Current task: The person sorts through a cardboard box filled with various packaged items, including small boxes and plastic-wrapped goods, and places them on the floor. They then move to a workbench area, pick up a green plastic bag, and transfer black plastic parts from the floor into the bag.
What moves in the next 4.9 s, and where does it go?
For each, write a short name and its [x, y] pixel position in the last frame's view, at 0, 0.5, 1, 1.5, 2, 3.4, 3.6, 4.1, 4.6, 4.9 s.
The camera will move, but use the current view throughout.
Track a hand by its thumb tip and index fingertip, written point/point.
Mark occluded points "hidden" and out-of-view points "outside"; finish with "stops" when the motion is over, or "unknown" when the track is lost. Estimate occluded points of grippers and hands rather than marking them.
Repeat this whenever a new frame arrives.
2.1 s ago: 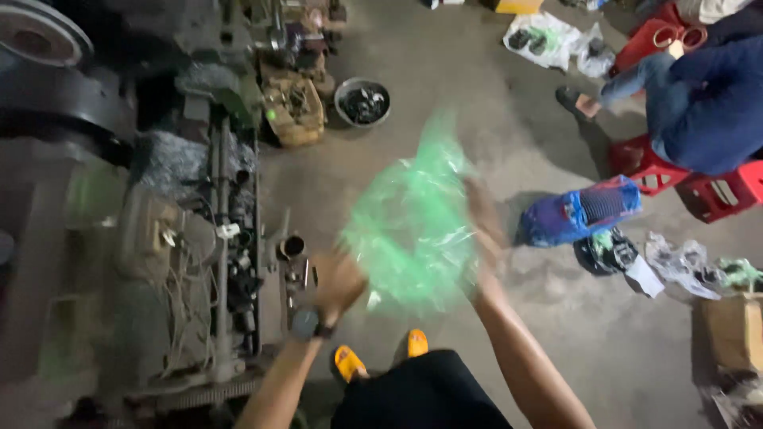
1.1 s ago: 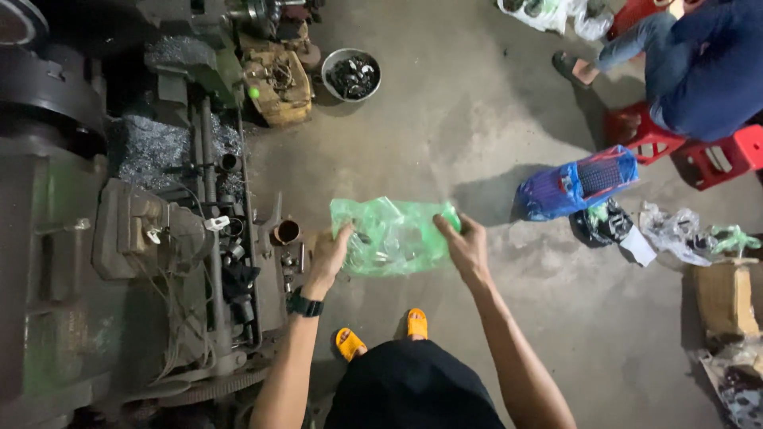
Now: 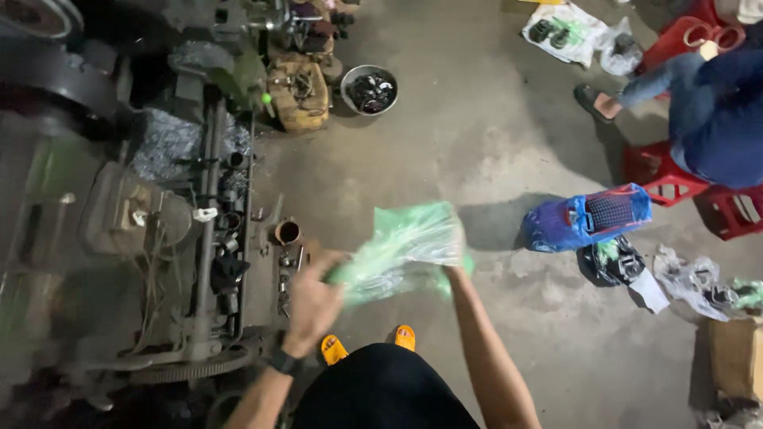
green plastic bag: [403, 253] [410, 284] [412, 325] [387, 377] [386, 349] [360, 229] [345, 264] [351, 252] [400, 246] [384, 251]
left hand: [356, 281]/[359, 263] [342, 287]/[341, 271] [303, 365]/[297, 352] [347, 386]/[354, 377] [340, 332]/[348, 338] [297, 307]/[294, 290] [288, 284]/[295, 274] [296, 235]/[319, 240] [371, 221]/[388, 237] [345, 224]/[361, 241]
right hand: [427, 220]/[424, 218] [423, 310]/[427, 305] [437, 352]/[440, 324] [430, 387]/[434, 368] [451, 347]/[463, 334] [423, 255]/[414, 246] [402, 266]/[407, 247] [392, 236]/[389, 226] [462, 253]/[449, 257] [443, 270]/[438, 258]

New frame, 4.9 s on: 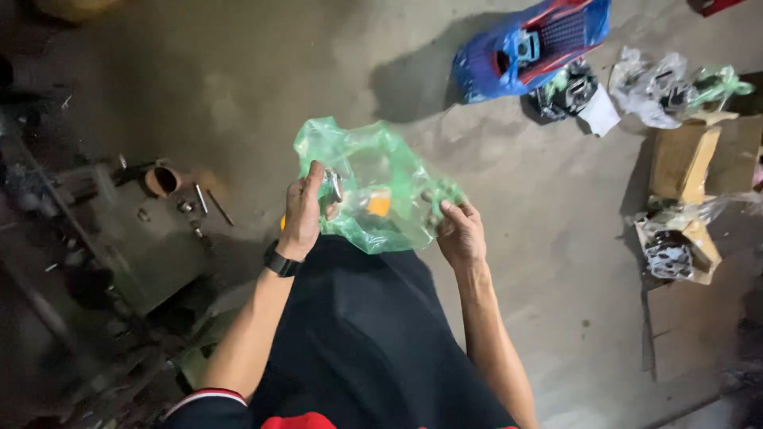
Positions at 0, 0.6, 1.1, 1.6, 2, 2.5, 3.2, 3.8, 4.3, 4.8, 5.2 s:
green plastic bag: [372, 188] [332, 211] [319, 223] [289, 243] [229, 241] [218, 223] [38, 8] outside outside outside outside
left hand: [314, 163]/[340, 181] [285, 195]/[304, 208] [274, 233]/[294, 235] [285, 248]/[293, 236] [250, 219]/[266, 220] [202, 200]/[223, 206] outside/[17, 32] outside outside outside outside
right hand: [448, 201]/[441, 187] [367, 229]/[362, 211] [345, 223]/[339, 211] [294, 238]/[291, 232] [268, 191]/[271, 207] [295, 168]/[288, 179] outside outside outside outside outside

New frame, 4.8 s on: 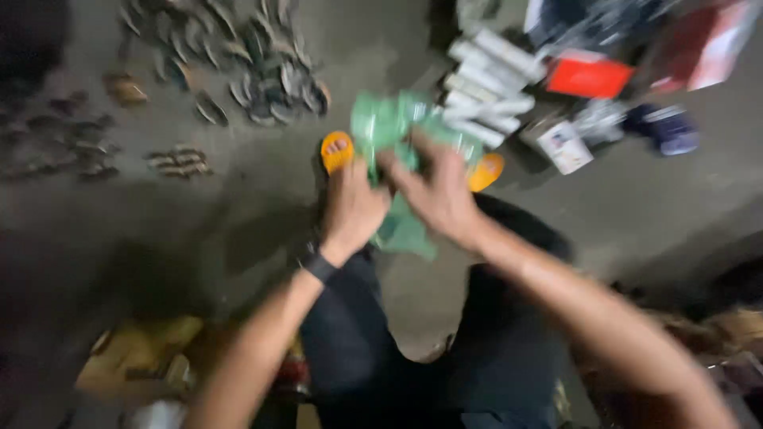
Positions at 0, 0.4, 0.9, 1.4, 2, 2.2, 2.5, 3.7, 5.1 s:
green plastic bag: [405, 161] [354, 151] [363, 151] [355, 153] [355, 158] [356, 153] [359, 148] [362, 147] [354, 160]
packet of black pads: hidden hidden hidden [532, 121] [350, 162] [353, 155] [356, 151] [363, 141] [348, 155]
packet of black pads: hidden hidden hidden hidden hidden hidden [540, 137] [381, 134] hidden
left hand: [389, 181]/[378, 169] [331, 163]/[333, 155] [298, 135]/[318, 145] [307, 139]/[321, 144] [305, 134]/[323, 139] [300, 128]/[319, 130] [303, 124]/[320, 127] [313, 127]/[322, 137] [306, 132]/[319, 148]
right hand: [386, 158]/[395, 149] [386, 148]/[388, 130] [425, 157]/[442, 134] [526, 126]/[534, 114] [394, 163]/[396, 144] [541, 138]/[541, 131] [526, 136]/[547, 125] [389, 144]/[393, 124] [380, 174]/[381, 169]

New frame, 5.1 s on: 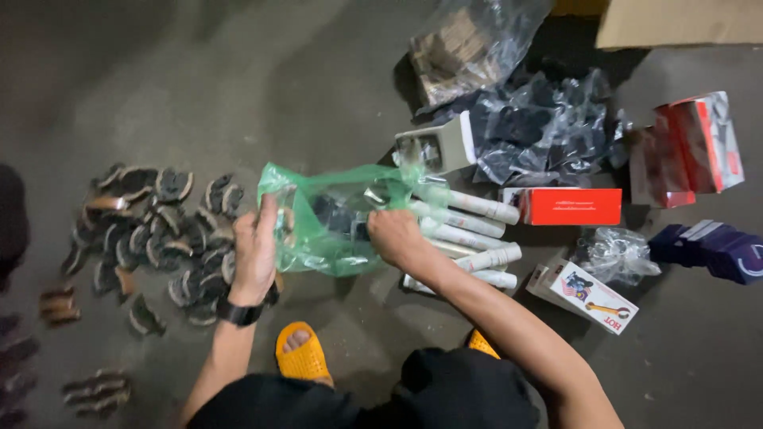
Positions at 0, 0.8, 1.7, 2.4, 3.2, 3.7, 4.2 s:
green plastic bag: [340, 220] [357, 217] [353, 212] [354, 213] [337, 213] [364, 213] [341, 219]
packet of black pads: [330, 214] [350, 205] hidden hidden hidden hidden hidden
packet of black pads: [364, 228] [386, 222] [397, 213] hidden hidden [380, 220] [373, 228]
packet of black pads: hidden [518, 101] [361, 195] [362, 200] [354, 210] [348, 217] [337, 210]
packet of dark parts: hidden hidden hidden [474, 128] [360, 174] hidden hidden
left hand: [266, 197]/[290, 214] [289, 198]/[306, 195] [281, 196]/[298, 212] [285, 200]/[300, 211] [272, 198]/[300, 213] [285, 197]/[307, 211] [243, 200]/[270, 208]
right hand: [377, 232]/[376, 226] [502, 112]/[506, 99] [507, 110]/[532, 94] [397, 141]/[407, 128] [373, 191]/[370, 184] [447, 190]/[452, 178] [387, 228]/[394, 202]

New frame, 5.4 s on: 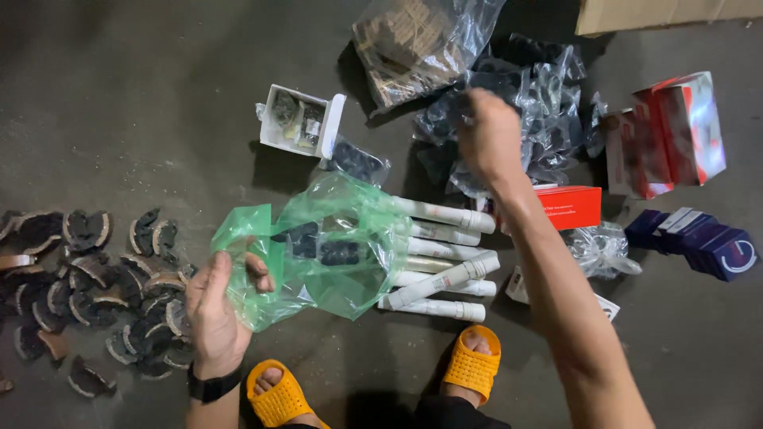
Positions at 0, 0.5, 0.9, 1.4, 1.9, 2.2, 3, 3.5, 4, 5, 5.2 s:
green plastic bag: [316, 253] [323, 249] [326, 246] [325, 244] [329, 243] [327, 243] [325, 245] [319, 241] [324, 239] [324, 240] [313, 240]
packet of black pads: [340, 253] [343, 253] [350, 250] [347, 250] [354, 251] [348, 250] [346, 252] [343, 249] [350, 247] [360, 248] [356, 249]
packet of black pads: [302, 241] [305, 240] [312, 233] [310, 236] [318, 233] [312, 234] [309, 235] [306, 233] [314, 230] hidden hidden
packet of dark parts: [446, 117] [442, 131] [388, 143] [388, 143] hidden hidden hidden hidden hidden hidden hidden
clear packet of metal rings: hidden hidden hidden [487, 158] [394, 148] stops
packet of black pads: hidden hidden hidden hidden hidden hidden hidden hidden [477, 118] [324, 231] [320, 234]
left hand: [219, 257]/[250, 246] [237, 249]/[266, 245] [233, 246]/[260, 236] [238, 243]/[265, 228] [235, 240]/[263, 229] [236, 240]/[265, 229] [235, 242]/[262, 230] [229, 240]/[256, 227] [222, 242]/[256, 253] [220, 242]/[247, 257] [222, 243]/[246, 256]
right hand: [453, 121]/[459, 105] [440, 145]/[440, 133] [464, 100]/[479, 89] [491, 174]/[495, 136] [477, 126]/[486, 105] [482, 173]/[464, 156] [460, 155]/[468, 142] [513, 110]/[522, 105] [461, 124]/[479, 114] [397, 186]/[398, 161] [531, 87]/[535, 81]

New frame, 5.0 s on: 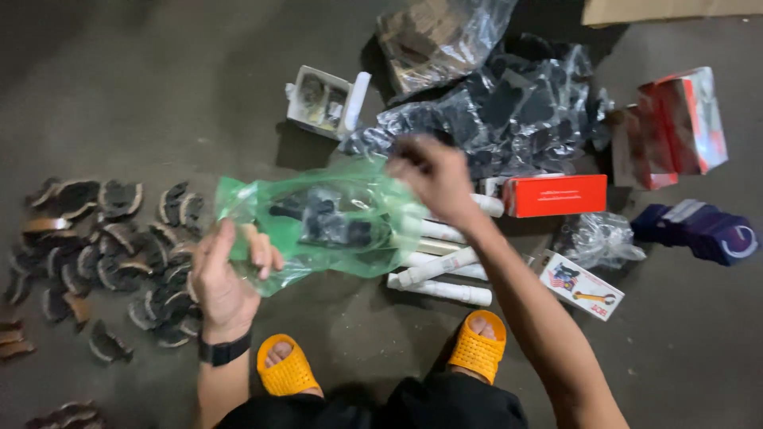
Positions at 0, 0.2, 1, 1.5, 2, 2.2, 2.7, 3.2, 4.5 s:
green plastic bag: [322, 224] [311, 224] [318, 220] [316, 224] [318, 232] [306, 234] [311, 223] [315, 213] [317, 221]
packet of black pads: [358, 232] [353, 234] [361, 233] [352, 234] [344, 241] [333, 248] hidden hidden hidden
packet of black pads: [503, 101] [503, 101] [373, 194] [314, 214] [305, 224] [293, 229] [299, 212] hidden hidden
packet of black pads: hidden hidden hidden [472, 116] [455, 119] [412, 167] [311, 240] [318, 226] [336, 226]
packet of black pads: hidden hidden hidden hidden hidden hidden hidden [483, 70] [341, 195]
left hand: [220, 223]/[247, 239] [223, 224]/[246, 238] [221, 221]/[260, 233] [229, 227]/[252, 248] [234, 224]/[254, 248] [235, 225]/[254, 247] [235, 219]/[256, 249] [240, 220]/[266, 210] [242, 209]/[265, 181]
right hand: [394, 172]/[396, 149] [528, 76]/[533, 70] [384, 196]/[391, 175] [455, 131]/[466, 122] [445, 142]/[463, 128] [402, 186]/[415, 174] [504, 101]/[513, 90] [463, 88]/[476, 59] [358, 204]/[362, 178]

